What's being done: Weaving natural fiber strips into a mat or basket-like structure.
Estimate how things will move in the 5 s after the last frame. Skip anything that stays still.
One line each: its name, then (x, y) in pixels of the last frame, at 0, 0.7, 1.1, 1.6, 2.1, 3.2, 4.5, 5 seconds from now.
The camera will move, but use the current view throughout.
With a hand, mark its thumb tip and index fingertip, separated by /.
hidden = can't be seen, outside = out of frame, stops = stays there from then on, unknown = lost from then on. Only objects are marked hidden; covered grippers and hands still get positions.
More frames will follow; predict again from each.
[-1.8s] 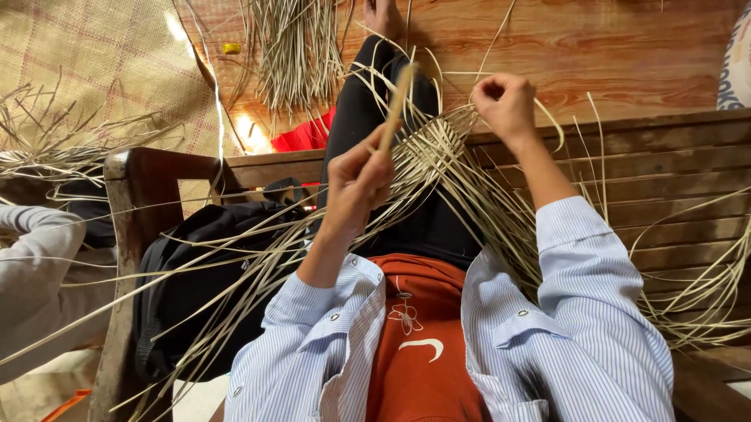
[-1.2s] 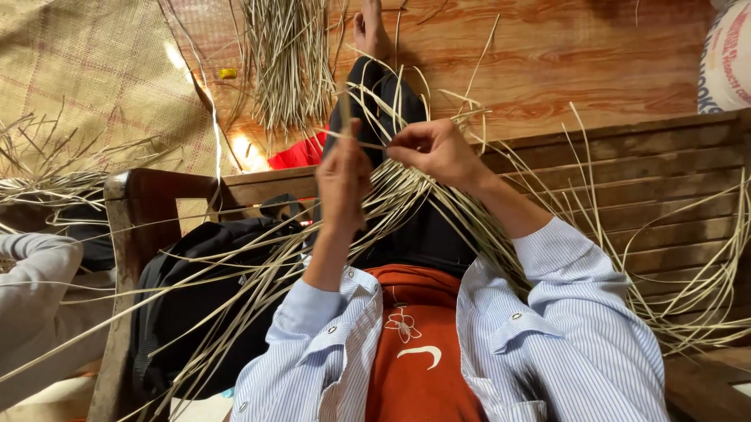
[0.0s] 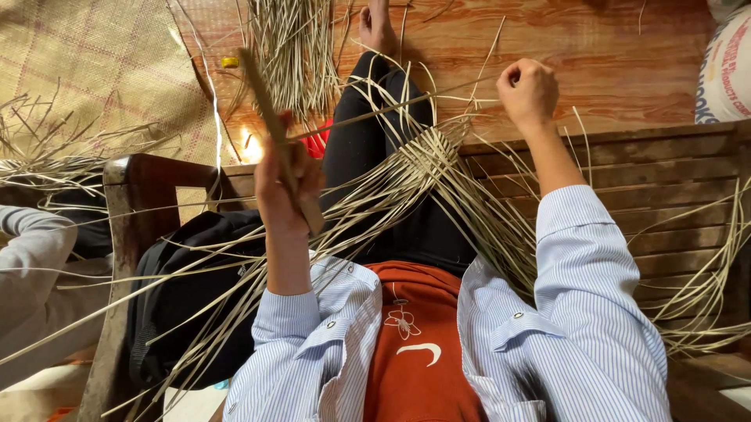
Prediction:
flat bamboo scraper: (279, 141) (274, 106) (376, 104) (347, 107) (319, 109) (397, 115) (378, 107) (318, 121)
single long fiber strip: (399, 105) (372, 112) (362, 135) (383, 106) (384, 108) hidden (410, 114) (429, 94)
left hand: (269, 144)/(290, 118) (271, 109)/(283, 95) (382, 134)/(378, 114) (354, 122)/(354, 100) (316, 108)/(334, 98) (392, 143)/(402, 124) (381, 119)/(386, 90) (314, 115)/(335, 93)
right hand: (507, 75)/(505, 79) (414, 121)/(414, 120) (391, 133)/(389, 131) (400, 108)/(401, 110) (439, 108)/(438, 109) outside (434, 107)/(431, 105) (523, 71)/(525, 78)

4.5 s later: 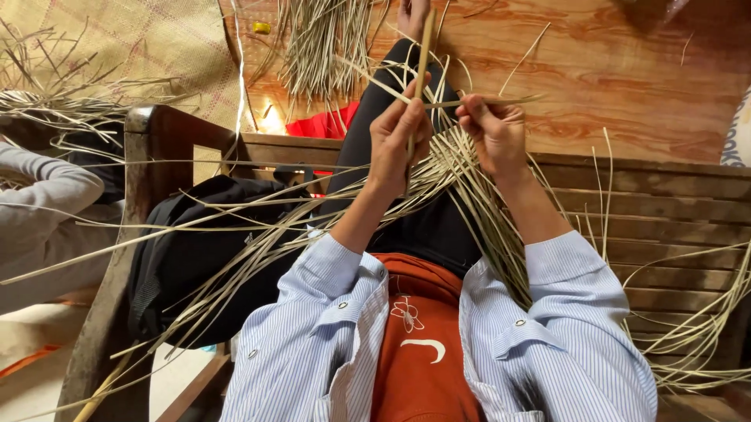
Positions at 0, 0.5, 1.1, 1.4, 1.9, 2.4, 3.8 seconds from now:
flat bamboo scraper: (419, 91) (356, 96) (306, 57) (264, 141) (301, 144) stops
single long fiber strip: (446, 104) (469, 87) (559, 42) (515, 54) (441, 84) (478, 114) (474, 167)
left hand: (419, 104)/(428, 76) (351, 89)/(376, 70) (301, 79)/(304, 56) (301, 146)/(298, 137) (406, 85)/(419, 84) (228, 130)/(247, 130) (452, 188)/(449, 208)
right hand: (471, 101)/(468, 99) (566, 79)/(567, 86) (613, 42)/(599, 57) (558, 52)/(563, 61) (479, 73)/(475, 75) (689, 76)/(680, 76) (499, 122)/(497, 120)

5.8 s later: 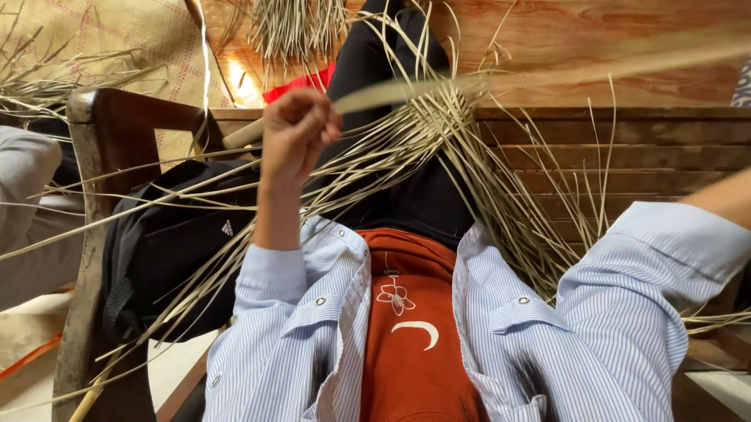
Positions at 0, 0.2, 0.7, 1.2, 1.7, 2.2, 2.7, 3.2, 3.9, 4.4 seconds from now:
partly woven fiber mat: (440, 115) (440, 115) (440, 115) (411, 122) (429, 114) (438, 106) (439, 108) (429, 109) (431, 108) (436, 108)
single long fiber strip: (493, 82) (378, 73) (413, 68) (410, 68) (423, 74) (417, 47) (441, 41) (437, 63) (431, 82) (439, 79)
left hand: (328, 108)/(325, 95) (392, 113)/(384, 88) (413, 95)/(414, 91) (398, 64)/(399, 66) (405, 69)/(411, 60) (396, 74)/(397, 69) (410, 55)/(398, 36) (416, 80)/(408, 86) (410, 91)/(390, 89) (430, 89)/(415, 97)
right hand: (689, 2)/outside (489, 44)/(481, 20) (412, 86)/(410, 73) (412, 107)/(417, 101) (448, 71)/(440, 69) (455, 23)/(456, 22) (460, 45)/(460, 42) (447, 64)/(445, 61) (450, 74)/(452, 71) (451, 73)/(452, 71)

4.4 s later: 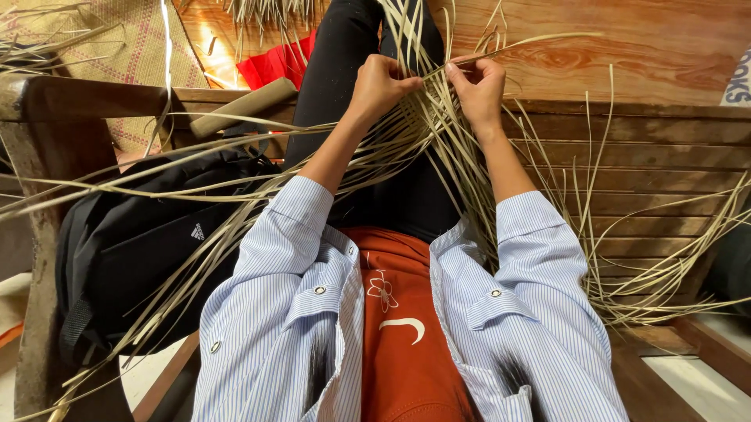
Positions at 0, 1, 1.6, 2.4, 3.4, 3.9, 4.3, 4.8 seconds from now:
partly woven fiber mat: (429, 103) (414, 115) (411, 110) (409, 110) (411, 108) (415, 111) stops
single long fiber strip: (434, 71) (417, 87) hidden hidden hidden hidden hidden hidden
left hand: (424, 82)/(407, 91) (406, 92)/(397, 100) (401, 90)/(397, 96) (400, 89)/(395, 95) (402, 88)/(409, 89) (414, 85)/(395, 97) (405, 88)/(414, 90) (405, 87)/(406, 82)
right hand: (448, 66)/(449, 63) (419, 99)/(421, 99) (419, 95)/(410, 85) (413, 106)/(411, 85) (409, 78)/(412, 73) (425, 80)/(418, 76) (420, 99)/(419, 93) (417, 114)/(416, 97)

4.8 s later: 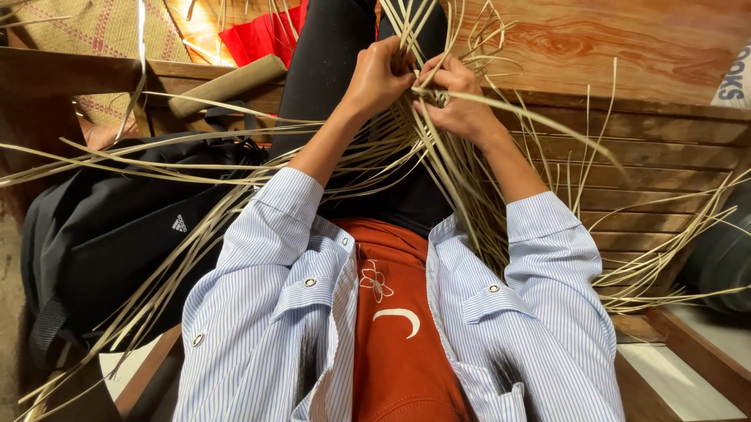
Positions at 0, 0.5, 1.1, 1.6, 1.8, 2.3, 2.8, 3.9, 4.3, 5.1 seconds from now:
partly woven fiber mat: (413, 108) (418, 114) (419, 97) (418, 98) (418, 101) (421, 107) (429, 104) stops
left hand: (405, 76)/(406, 71) (419, 81)/(405, 83) (405, 76)/(397, 63) (406, 78)/(405, 82) (407, 79)/(407, 84) (409, 74)/(402, 84) (411, 76)/(404, 84) (418, 86)/(425, 65) (436, 81)/(429, 58) (417, 82)/(421, 69)
right hand: (416, 106)/(417, 88) (413, 91)/(425, 65) (710, 7)/(440, 48) (415, 66)/(410, 56) (422, 75)/(417, 70) (425, 89)/(421, 87) (496, 146)/(458, 80) (433, 88)/(453, 66) (433, 60)/(441, 40) (442, 80)/(437, 63)

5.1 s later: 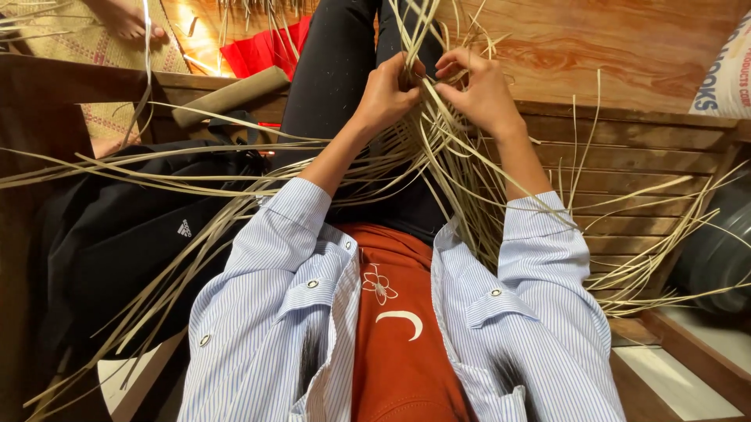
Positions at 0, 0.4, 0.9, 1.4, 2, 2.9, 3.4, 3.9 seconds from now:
left hand: (417, 90)/(421, 78) (418, 93)/(410, 72) (421, 91)/(416, 67) (427, 87)/(415, 68) (425, 88)/(416, 54) (427, 91)/(414, 70) (422, 87)/(416, 80) (413, 92)/(418, 84)
right hand: (441, 87)/(436, 72) (436, 89)/(434, 83) (440, 90)/(427, 84) (426, 79)/(421, 61) (440, 81)/(447, 50) (463, 150)/(426, 99) outside/(741, 265) (431, 108)/(429, 98)

